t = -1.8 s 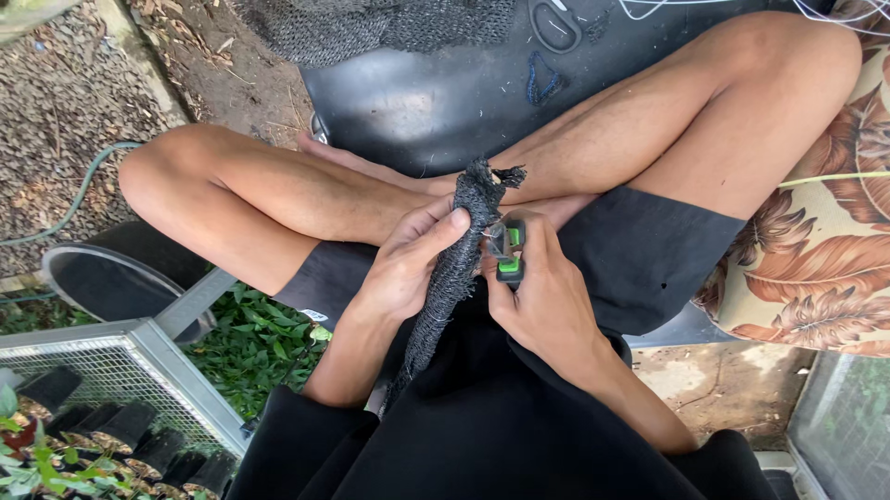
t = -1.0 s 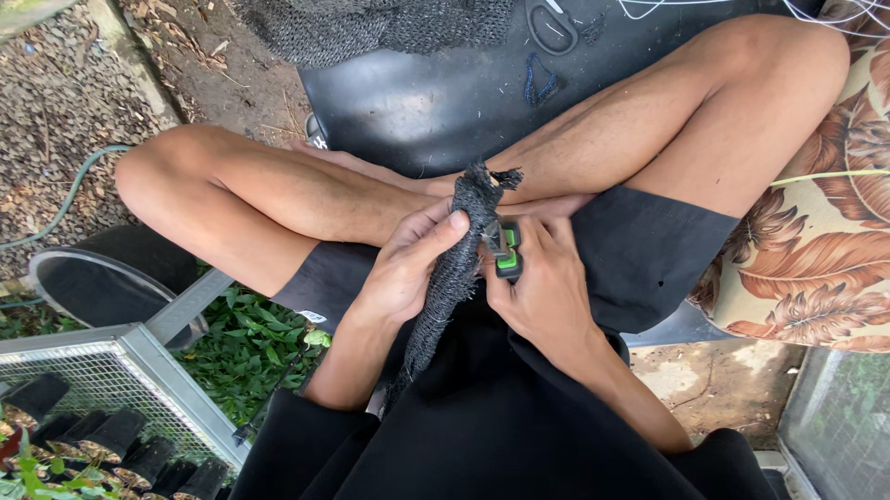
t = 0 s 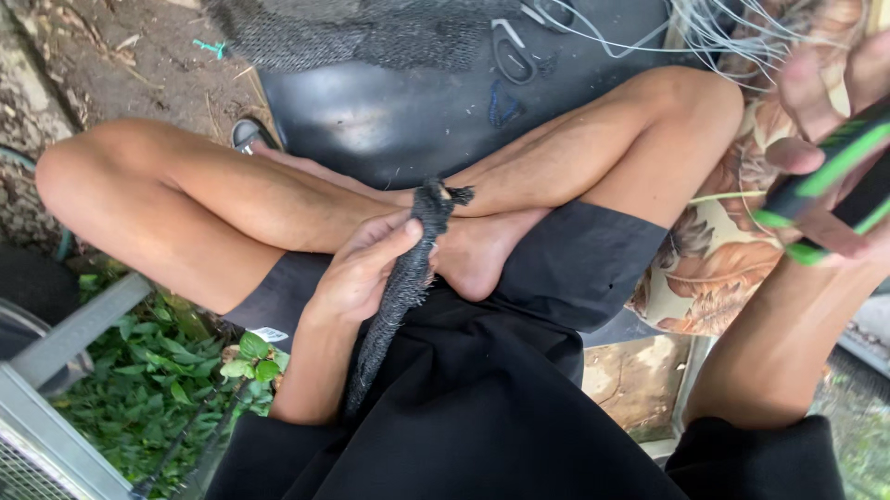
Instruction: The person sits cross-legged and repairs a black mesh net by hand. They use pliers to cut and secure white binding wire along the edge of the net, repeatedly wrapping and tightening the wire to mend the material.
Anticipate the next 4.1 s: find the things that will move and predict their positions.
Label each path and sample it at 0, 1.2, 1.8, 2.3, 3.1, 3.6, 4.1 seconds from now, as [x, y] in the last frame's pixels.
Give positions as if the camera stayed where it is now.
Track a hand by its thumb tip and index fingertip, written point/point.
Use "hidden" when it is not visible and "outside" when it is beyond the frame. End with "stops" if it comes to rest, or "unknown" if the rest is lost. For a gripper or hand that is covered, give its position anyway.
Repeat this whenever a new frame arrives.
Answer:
rolled black mesh net: [402, 286] [428, 298] [431, 300] [417, 307] outside [38, 218] [169, 173]
green and black pliers: [839, 178] [503, 259] [498, 257] [517, 253] [387, 93] [420, 83] [420, 83]
left hand: [414, 222]/[435, 233] [447, 235]/[474, 221] [449, 241]/[474, 229] [442, 251]/[456, 214] outside/[23, 136] outside [161, 237]/[180, 199]
right hand: outside/[840, 59] [459, 271]/[501, 240] [470, 268]/[491, 246] [476, 255]/[495, 234] [396, 113]/[395, 73] [366, 290]/[366, 251] [389, 292]/[381, 265]

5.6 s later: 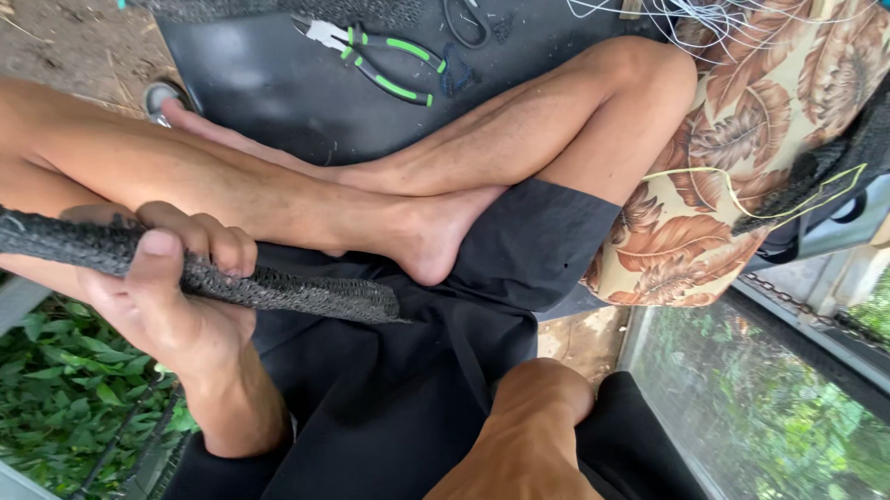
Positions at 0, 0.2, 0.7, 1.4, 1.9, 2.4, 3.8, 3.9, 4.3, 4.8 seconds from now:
rolled black mesh net: [153, 258] [138, 241] [128, 188] [153, 170] [179, 168] [171, 170] [63, 185] [55, 184] [62, 198] [80, 156]
left hand: [170, 235]/[127, 221] [189, 225]/[170, 198] [230, 203]/[190, 155] [292, 232]/[280, 191] [200, 218]/[283, 186] [203, 224]/[275, 199] [324, 238]/[310, 201] [320, 239]/[304, 201] [336, 248]/[316, 210] [338, 214]/[309, 168]
right hand: [462, 288]/[470, 270] [460, 272]/[466, 256] [454, 281]/[456, 266] [335, 250]/[350, 240] [352, 251]/[367, 248] [362, 238]/[373, 240] [369, 276]/[401, 251] [373, 284]/[406, 258] [388, 256]/[419, 254] [418, 220]/[431, 214]

